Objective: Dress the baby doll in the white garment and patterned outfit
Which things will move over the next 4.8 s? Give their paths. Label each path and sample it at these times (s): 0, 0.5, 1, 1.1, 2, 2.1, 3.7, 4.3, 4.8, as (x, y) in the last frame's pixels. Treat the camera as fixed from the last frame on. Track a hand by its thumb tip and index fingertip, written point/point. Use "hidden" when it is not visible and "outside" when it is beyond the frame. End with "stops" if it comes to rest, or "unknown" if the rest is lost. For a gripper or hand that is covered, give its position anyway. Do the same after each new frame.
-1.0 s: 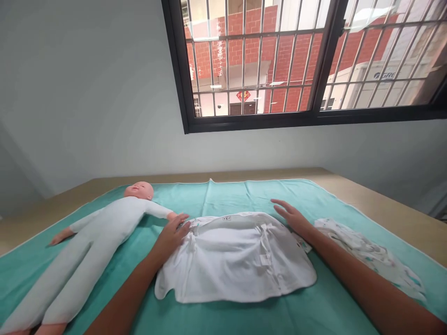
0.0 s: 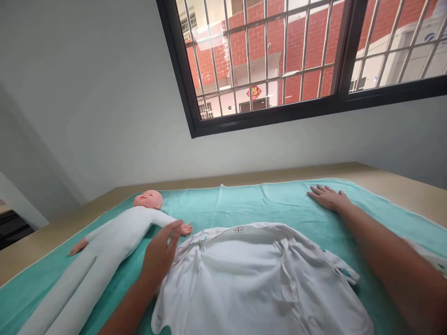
baby doll: (117, 240) (117, 240) (117, 240) (117, 240) (117, 240) (117, 240) (115, 239) (182, 270) (250, 289)
white patterned baby shirt: (255, 284) (255, 284) (255, 284) (255, 284) (238, 269) (238, 270) (254, 279) stops
left hand: (182, 231)/(187, 225) (190, 237)/(195, 230) (191, 237)/(194, 226) (195, 238)/(199, 228) outside outside (72, 257)/(91, 246) outside/(140, 276) outside/(219, 294)
right hand: (310, 193)/(312, 187) (313, 193)/(317, 188) (316, 189)/(317, 187) (314, 189)/(316, 186) outside/(340, 324) outside/(343, 327) (145, 209)/(155, 210) (218, 223)/(220, 211) (273, 249)/(265, 231)

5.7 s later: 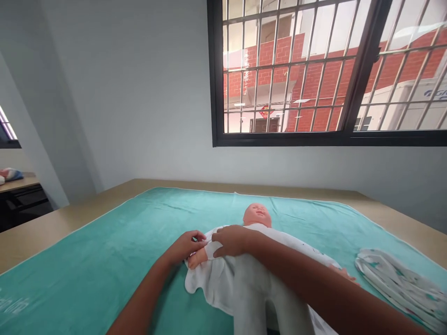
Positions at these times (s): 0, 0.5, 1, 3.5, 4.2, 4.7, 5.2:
baby doll: (257, 265) (262, 267) (265, 270) (265, 262) (253, 267) (252, 270) (245, 265)
white patterned baby shirt: (220, 274) (219, 271) (219, 269) (252, 267) (270, 280) (277, 274) (286, 267)
left hand: (208, 244)/(206, 244) (198, 229)/(196, 233) (201, 226)/(199, 228) (244, 232)/(243, 226) (313, 281)/(306, 265) (303, 252)/(286, 243) (279, 246)/(271, 237)
right hand: (214, 257)/(213, 247) (221, 236)/(218, 234) (234, 232)/(234, 235) (299, 239)/(305, 250) (305, 250)/(308, 266) unknown

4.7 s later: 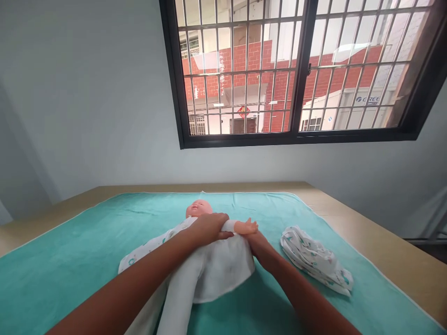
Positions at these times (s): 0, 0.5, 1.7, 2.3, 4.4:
white patterned baby shirt: (214, 256) (217, 249) (202, 251) (191, 246) (206, 222)
patterned baby pants: (314, 259) (314, 259) (314, 259) (301, 252) (292, 252)
left hand: (232, 235)/(223, 230) (221, 234)/(218, 227) (190, 219)/(197, 222) (185, 281)/(196, 272) (192, 225)/(195, 217)

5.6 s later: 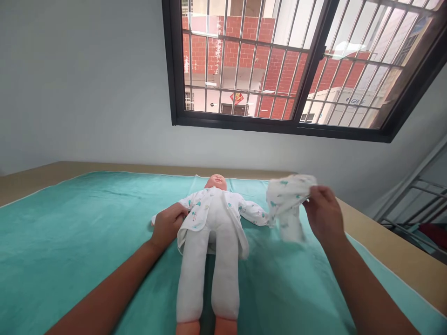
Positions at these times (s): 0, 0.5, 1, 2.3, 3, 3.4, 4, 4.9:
patterned baby pants: hidden (221, 262) (225, 257) outside hidden hidden hidden hidden
left hand: (182, 213)/(186, 218) (214, 228)/(218, 211) (211, 225)/(218, 216) unknown

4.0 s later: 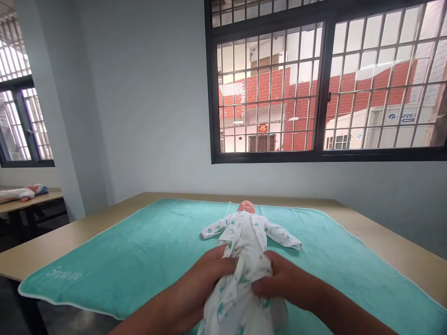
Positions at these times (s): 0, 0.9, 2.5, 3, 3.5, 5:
patterned baby pants: (241, 293) (240, 290) (214, 281) (245, 325) (251, 326) (252, 308)
left hand: (245, 264)/(257, 258) (240, 267)/(243, 266) (216, 264)/(218, 260) (247, 315)/(247, 305) unknown
right hand: (258, 301)/(248, 289) (257, 318)/(239, 303) (235, 281)/(212, 263) (253, 324)/(246, 309) (266, 321)/(265, 315) (279, 287)/(281, 283)

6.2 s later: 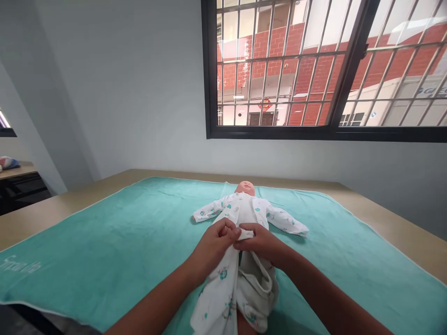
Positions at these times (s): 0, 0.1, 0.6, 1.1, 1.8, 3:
patterned baby pants: (234, 284) (234, 281) (234, 277) (226, 268) (229, 268) (230, 270)
left hand: (238, 227)/(235, 236) (235, 240)/(231, 247) (217, 226)/(219, 234) (215, 226)/(223, 220) (217, 244)/(228, 233) (219, 238)/(228, 227)
right hand: (235, 244)/(236, 242) (241, 240)/(245, 238) (240, 248)/(235, 245) (228, 247)/(217, 242) (227, 253)/(216, 242) (224, 241)/(217, 236)

